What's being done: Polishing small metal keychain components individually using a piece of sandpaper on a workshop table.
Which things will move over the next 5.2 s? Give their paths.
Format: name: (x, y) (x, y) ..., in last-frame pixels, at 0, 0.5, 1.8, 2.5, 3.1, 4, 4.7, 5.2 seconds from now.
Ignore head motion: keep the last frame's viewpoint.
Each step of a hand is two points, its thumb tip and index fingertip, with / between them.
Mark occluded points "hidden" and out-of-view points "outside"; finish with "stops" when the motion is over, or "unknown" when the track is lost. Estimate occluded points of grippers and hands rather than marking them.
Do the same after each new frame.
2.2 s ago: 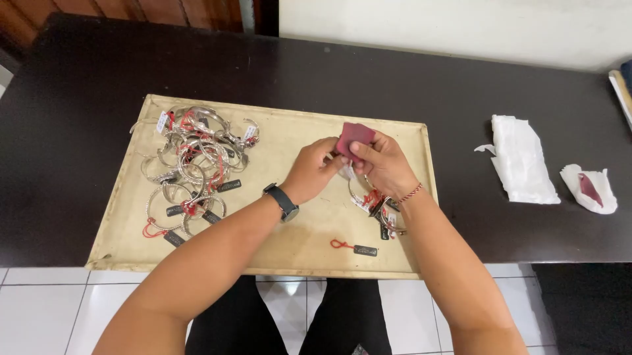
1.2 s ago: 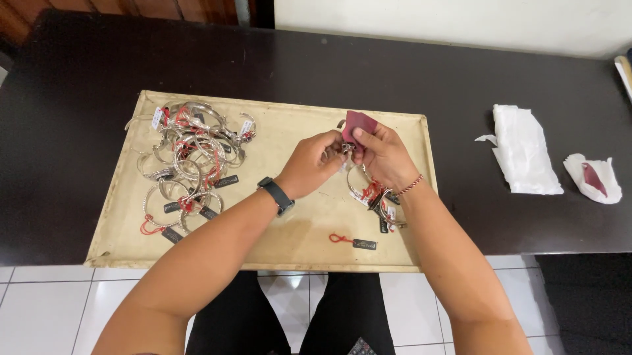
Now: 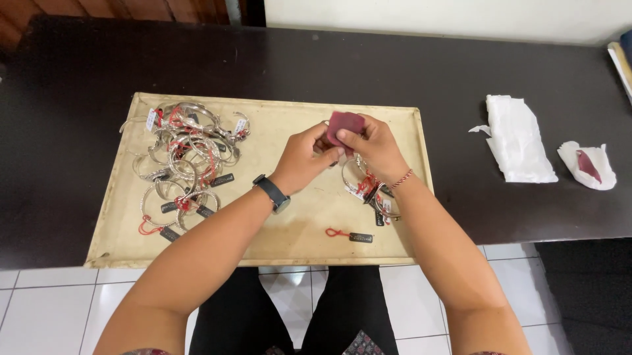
maroon sandpaper piece: (344, 128) (346, 129) (341, 132) (344, 128) (342, 127) (342, 133) (335, 137) (337, 128)
silver cuff bangle with dark flower ornament and tags: (327, 138) (325, 137) (326, 141) (326, 138) (325, 127) stops
left hand: (342, 153)/(338, 146) (338, 151)/(334, 144) (341, 154)/(334, 150) (339, 149)/(335, 145) (339, 139)/(335, 130) (329, 130)/(328, 122) (322, 125)/(328, 129) (321, 124)/(327, 131)

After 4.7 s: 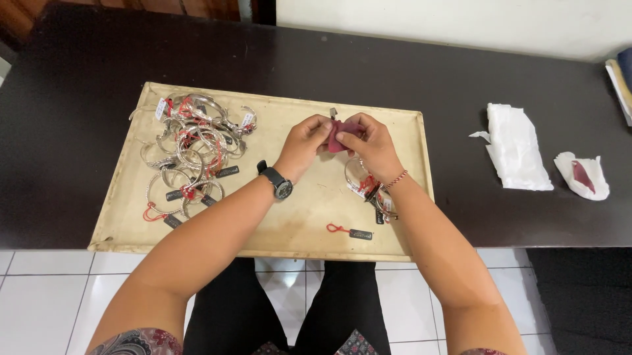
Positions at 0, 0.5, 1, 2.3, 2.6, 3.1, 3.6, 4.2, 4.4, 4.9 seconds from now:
maroon sandpaper piece: (341, 136) (343, 127) (345, 130) (363, 121) (347, 124) (348, 126) (351, 127) (356, 127) (355, 125) (358, 132)
silver cuff bangle with dark flower ornament and tags: (332, 121) (328, 124) (329, 130) (331, 128) (331, 131) (332, 132) (334, 136) (335, 129) stops
left hand: (328, 123)/(334, 128) (328, 123)/(333, 130) (329, 122)/(335, 131) (324, 117)/(327, 125) (331, 122)/(333, 131) (329, 121)/(334, 133) (329, 121)/(335, 132) (345, 140)/(341, 131) (341, 140)/(338, 134) (340, 133)/(338, 130)
right hand: (337, 137)/(342, 130) (342, 132)/(343, 132) (345, 134)/(346, 130) (362, 117)/(367, 112) (342, 129)/(347, 122) (340, 129)/(343, 132) (340, 132)/(344, 125) (342, 130)/(348, 123) (341, 130)/(345, 123) (348, 134)/(347, 125)

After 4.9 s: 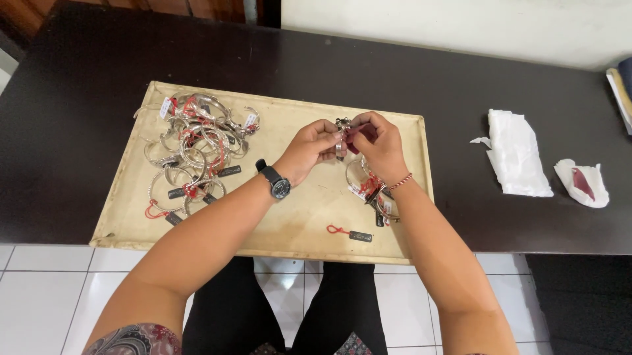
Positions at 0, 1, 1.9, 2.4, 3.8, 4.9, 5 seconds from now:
maroon sandpaper piece: (360, 135) (369, 122) (345, 141) (343, 140) (338, 140) (352, 136) (351, 136)
silver cuff bangle with dark flower ornament and tags: (342, 132) (338, 134) (330, 143) (328, 144) (327, 137) (335, 132) (334, 132)
left hand: (343, 136)/(341, 133) (342, 136)/(342, 144) (334, 126)/(330, 142) (332, 129)/(332, 136) (331, 125)/(328, 134) (334, 128)/(334, 133) (333, 130)/(336, 131)
right hand: (351, 137)/(350, 129) (364, 122)/(368, 116) (337, 146)/(339, 143) (340, 140)/(338, 141) (335, 145)/(338, 134) (346, 132)/(348, 126) (348, 131)/(351, 125)

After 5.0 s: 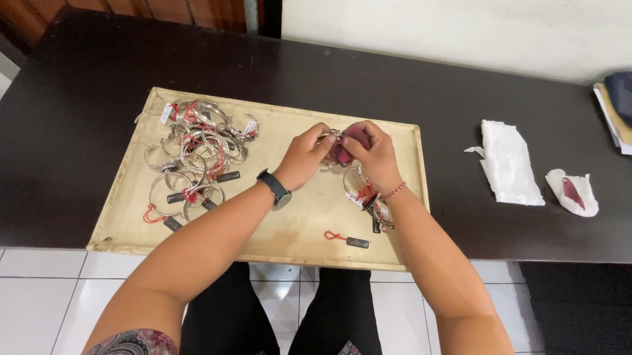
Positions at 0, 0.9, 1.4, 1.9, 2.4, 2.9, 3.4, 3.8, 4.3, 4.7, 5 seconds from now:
maroon sandpaper piece: (351, 143) (359, 140) (359, 145) (356, 146) (358, 147) (353, 156) (355, 159) (357, 147) (343, 146) (345, 147) (348, 143)
silver cuff bangle with dark flower ornament and tags: (334, 138) (338, 132) (339, 140) (333, 143) (336, 143) (332, 152) (337, 155) (338, 140) (325, 151) (325, 143) (334, 138)
left hand: (332, 137)/(335, 138) (336, 141)/(338, 134) (322, 126)/(337, 124) (325, 134)/(336, 136) (342, 151)/(340, 139) (336, 143)/(338, 139) (324, 141)/(331, 146) (336, 143)/(338, 143) (333, 156)/(333, 156) (336, 144)/(340, 143) (331, 139)/(337, 139)
right hand: (348, 138)/(350, 132) (356, 135)/(360, 125) (351, 143)/(355, 132) (348, 144)/(352, 132) (349, 145)/(352, 134) (341, 158)/(344, 143) (344, 162)/(347, 146) (347, 146)/(349, 134) (343, 146)/(347, 145) (346, 148)/(349, 147) (348, 143)/(350, 152)

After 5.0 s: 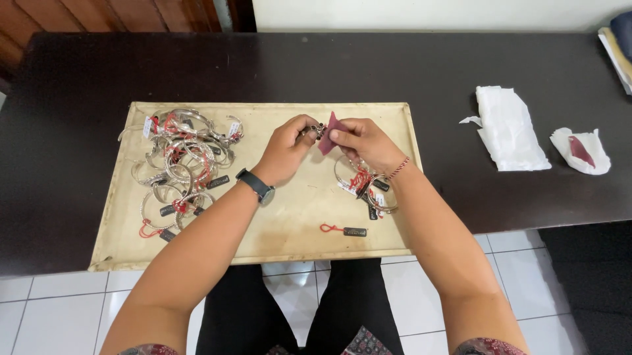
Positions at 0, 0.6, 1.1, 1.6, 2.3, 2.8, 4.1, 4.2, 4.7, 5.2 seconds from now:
maroon sandpaper piece: (331, 133) (335, 134) (335, 133) (338, 134) (346, 125) (340, 129) (350, 127) (338, 132) (333, 141) (335, 140)
left hand: (313, 131)/(320, 130) (316, 133)/(320, 133) (317, 138)/(323, 142) (316, 137)/(321, 142) (311, 131)/(319, 135) (318, 139)/(321, 140) (318, 136)/(319, 133) (318, 138)/(320, 135) (318, 143)/(319, 141) (319, 143)/(317, 142)
right hand: (330, 133)/(334, 142) (329, 133)/(331, 138) (329, 135)/(333, 136) (333, 128)/(336, 133) (343, 121)/(345, 115) (330, 129)/(334, 125) (346, 124)/(345, 117) (330, 133)/(334, 120) (326, 129)/(327, 131) (330, 125)/(331, 126)

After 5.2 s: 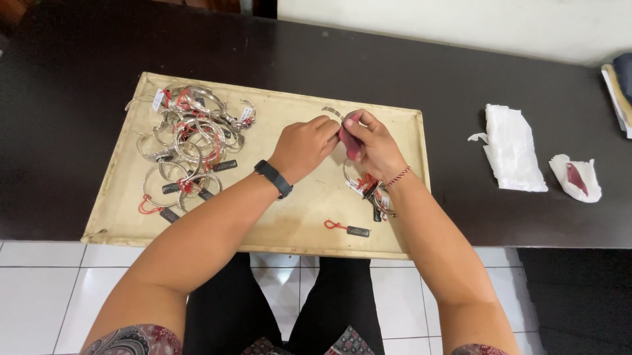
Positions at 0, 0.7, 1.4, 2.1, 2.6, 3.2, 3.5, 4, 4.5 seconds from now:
left hand: (334, 138)/(332, 137) (336, 137)/(334, 135) (343, 141)/(341, 139) (338, 129)/(340, 133) (332, 132)/(340, 136) (337, 137)/(342, 142) (339, 143)/(345, 145) stops
right hand: (346, 121)/(347, 123) (353, 117)/(353, 123) (353, 116)/(356, 130) (362, 111)/(356, 124) (357, 113)/(354, 122) (361, 110)/(355, 126) (355, 110)/(350, 126) stops

